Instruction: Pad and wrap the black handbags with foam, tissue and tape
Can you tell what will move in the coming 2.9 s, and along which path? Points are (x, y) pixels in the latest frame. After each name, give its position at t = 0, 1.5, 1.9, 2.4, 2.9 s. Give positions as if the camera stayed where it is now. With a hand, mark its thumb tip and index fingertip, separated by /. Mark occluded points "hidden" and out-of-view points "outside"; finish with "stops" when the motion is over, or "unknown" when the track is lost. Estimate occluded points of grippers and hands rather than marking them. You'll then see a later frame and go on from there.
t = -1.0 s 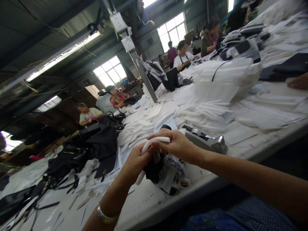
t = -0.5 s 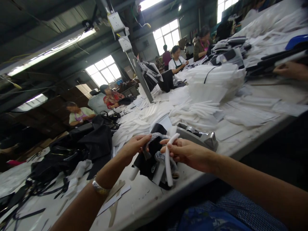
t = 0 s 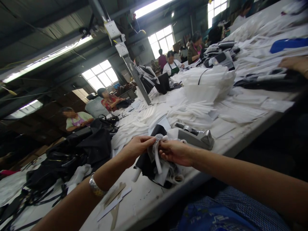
black handbag with wrapped handles: (154, 159) (162, 155) stops
left hand: (160, 138)/(162, 142) (162, 138)/(159, 137) (164, 135)/(162, 142) (167, 137)/(164, 142) (167, 138)/(166, 137)
right hand: (157, 142)/(157, 144) (161, 141)/(157, 135) (161, 138)/(155, 133) (164, 139)/(160, 134) (163, 139)/(158, 134)

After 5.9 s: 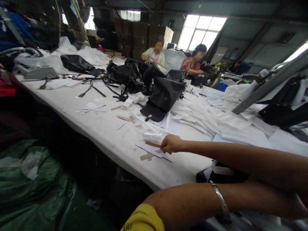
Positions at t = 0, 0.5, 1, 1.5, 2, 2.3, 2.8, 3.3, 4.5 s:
black handbag with wrapped handles: hidden (270, 210) outside outside outside outside outside outside outside
white foam tube: hidden hidden (306, 209) outside outside outside outside outside hidden
brown cardboard strip: (155, 145) (207, 103) hidden outside outside outside hidden hidden hidden
right hand: (163, 151)/(163, 151) (198, 113)/(195, 121) outside outside outside outside outside outside outside

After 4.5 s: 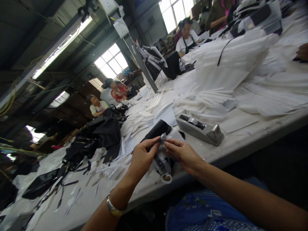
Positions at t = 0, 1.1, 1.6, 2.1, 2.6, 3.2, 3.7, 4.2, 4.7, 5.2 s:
left hand: (160, 144)/(161, 138) (162, 146)/(160, 142) (161, 145)/(160, 139) (162, 145)/(159, 141) (161, 141)/(160, 139) (161, 142)/(160, 141) (160, 142)/(159, 140) (157, 140)/(156, 139) stops
right hand: (165, 143)/(163, 141) (162, 143)/(162, 143) (168, 140)/(165, 135) (163, 137)/(161, 138) (161, 135)/(159, 138) (164, 137)/(160, 140) (161, 136)/(157, 138) (166, 144)/(157, 143) (165, 145)/(153, 141) (164, 147)/(153, 141)

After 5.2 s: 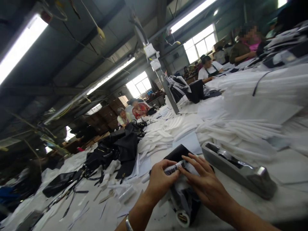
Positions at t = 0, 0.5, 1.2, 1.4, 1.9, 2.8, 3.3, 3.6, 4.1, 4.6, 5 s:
black handbag with wrapped handles: (179, 183) (181, 177) (179, 178) (178, 178) (177, 179) (170, 181) (172, 184) (177, 184) (181, 183) (176, 184) (174, 181)
piece of clear tape: hidden hidden (264, 178) (261, 180) (195, 180) (175, 171) (175, 171) hidden hidden hidden hidden
left hand: (179, 170)/(178, 165) (177, 167)/(174, 162) (174, 166)/(170, 161) (174, 166)/(169, 161) (174, 166)/(172, 161) (174, 168)/(172, 163) (173, 169)/(173, 164) (178, 171)/(176, 166) (181, 171)/(178, 168) (179, 173)/(178, 169) (173, 173)/(175, 166)
right hand: (188, 178)/(176, 167) (240, 159)/(246, 166) (273, 178)/(271, 182) (267, 181)/(269, 186) (198, 185)/(199, 186) (173, 167)/(175, 176) (171, 172)/(171, 174) (170, 170)/(170, 174) (172, 169)/(171, 171) (171, 172)/(173, 172) (175, 179)/(174, 171)

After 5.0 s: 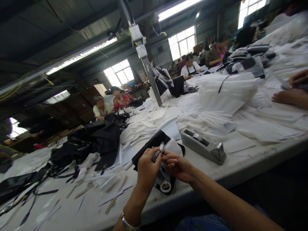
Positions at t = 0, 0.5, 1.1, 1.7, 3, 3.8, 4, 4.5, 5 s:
left hand: (160, 153)/(162, 148) (159, 155)/(162, 149) (158, 154)/(160, 148) (159, 149)/(157, 147) (151, 151)/(151, 142) (154, 149)/(149, 138) (155, 149)/(151, 138) (153, 145)/(152, 141) (150, 144)/(151, 142)
right hand: (163, 158)/(162, 152) (158, 144)/(151, 140) (154, 144)/(155, 145) (166, 150)/(160, 140) (157, 141)/(149, 140) (155, 140)/(149, 134) (156, 139)/(148, 136) (155, 140)/(151, 138) (154, 150)/(151, 150)

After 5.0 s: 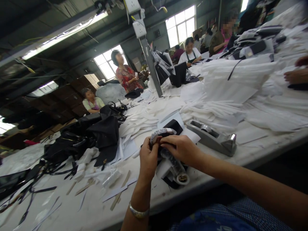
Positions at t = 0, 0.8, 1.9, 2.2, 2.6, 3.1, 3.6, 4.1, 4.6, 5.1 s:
black handbag with wrapped handles: (172, 156) (169, 161) (170, 167) (166, 174) (163, 175) (166, 177) (171, 181) (162, 165) (168, 162) (166, 163)
brown cardboard strip: (120, 191) (120, 191) (120, 191) (115, 199) (117, 196) (125, 206) (127, 205) (115, 134) (171, 143) hidden
left hand: (158, 139)/(160, 137) (159, 147)/(162, 142) (164, 152)/(163, 144) (164, 151)/(159, 139) (158, 151)/(163, 143) (164, 154)/(161, 142) (170, 158)/(165, 142) (153, 151)/(155, 144) (159, 152)/(158, 144) (159, 154)/(159, 146)
right hand: (164, 146)/(160, 145) (159, 143)/(151, 142) (115, 184)/(114, 185) (115, 198)/(115, 189) (119, 193)/(119, 189) (113, 192)/(115, 190) (126, 208)/(125, 205) (116, 144)/(123, 143) (173, 144)/(170, 143) (165, 151)/(158, 154)

